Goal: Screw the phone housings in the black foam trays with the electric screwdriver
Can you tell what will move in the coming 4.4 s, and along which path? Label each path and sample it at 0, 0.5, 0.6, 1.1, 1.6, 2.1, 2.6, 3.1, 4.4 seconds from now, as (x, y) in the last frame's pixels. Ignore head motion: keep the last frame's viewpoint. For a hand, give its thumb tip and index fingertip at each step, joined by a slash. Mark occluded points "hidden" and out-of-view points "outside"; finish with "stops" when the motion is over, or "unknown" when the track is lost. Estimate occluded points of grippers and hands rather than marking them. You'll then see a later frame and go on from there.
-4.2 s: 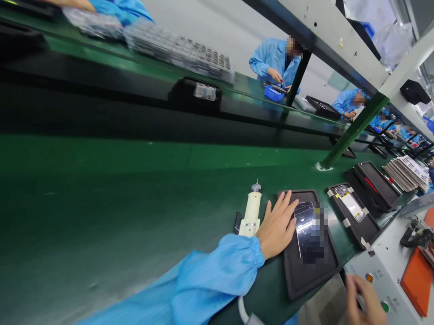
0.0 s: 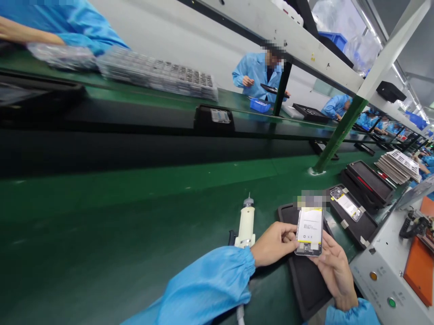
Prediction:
open phone housing with white battery and black screen: (310, 229) (311, 228) (311, 228) (311, 227) (325, 225) (311, 243) (246, 264) (76, 321) (174, 294)
black foam tray: (309, 264) (309, 264) (309, 264) (309, 264) (309, 264) (311, 263) (243, 295) outside (233, 266)
left hand: (301, 249)/(309, 240) (302, 257)/(311, 240) (300, 257)/(311, 239) (300, 256)/(311, 239) (299, 245)/(300, 230) (291, 237)/(280, 246) unknown
right hand: (321, 256)/(318, 228) (321, 251)/(319, 229) (320, 252)/(320, 229) (321, 253)/(321, 229) (325, 250)/(327, 230) (341, 267)/(334, 258) unknown

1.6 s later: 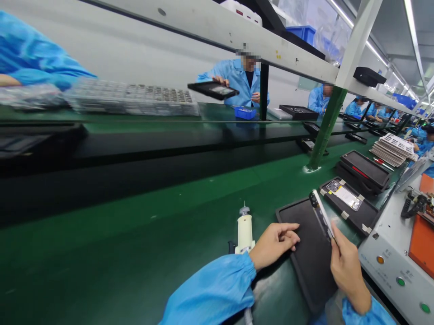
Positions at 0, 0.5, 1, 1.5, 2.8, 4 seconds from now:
open phone housing with white battery and black screen: (323, 218) (312, 238) (247, 273) outside outside (196, 295)
black foam tray: (313, 255) (315, 257) (248, 302) outside (232, 285) (232, 285)
cream electric screwdriver: (245, 236) (245, 236) (245, 236) (245, 236) hidden (255, 262)
left hand: (299, 243)/(300, 228) (291, 237)/(282, 247) unknown
right hand: (326, 243)/(326, 223) (345, 255)/(338, 249) unknown

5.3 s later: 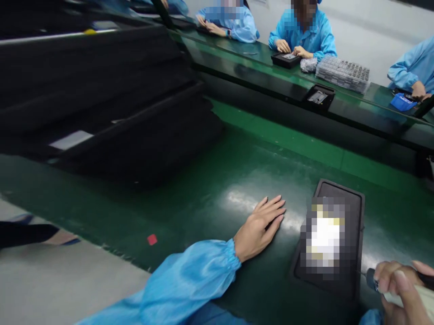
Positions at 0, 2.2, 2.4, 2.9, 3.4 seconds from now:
cream electric screwdriver: hidden (342, 253) (346, 255) (379, 294) outside
left hand: (281, 217)/(287, 210) (328, 277)/(341, 240) (297, 231)/(308, 223) (310, 261)/(316, 258) (302, 258)/(306, 247)

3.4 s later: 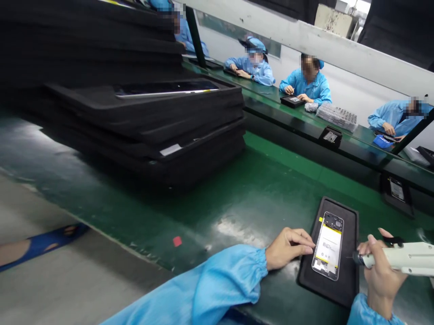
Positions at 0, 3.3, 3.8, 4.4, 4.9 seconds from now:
cream electric screwdriver: (407, 258) hidden hidden outside (402, 248)

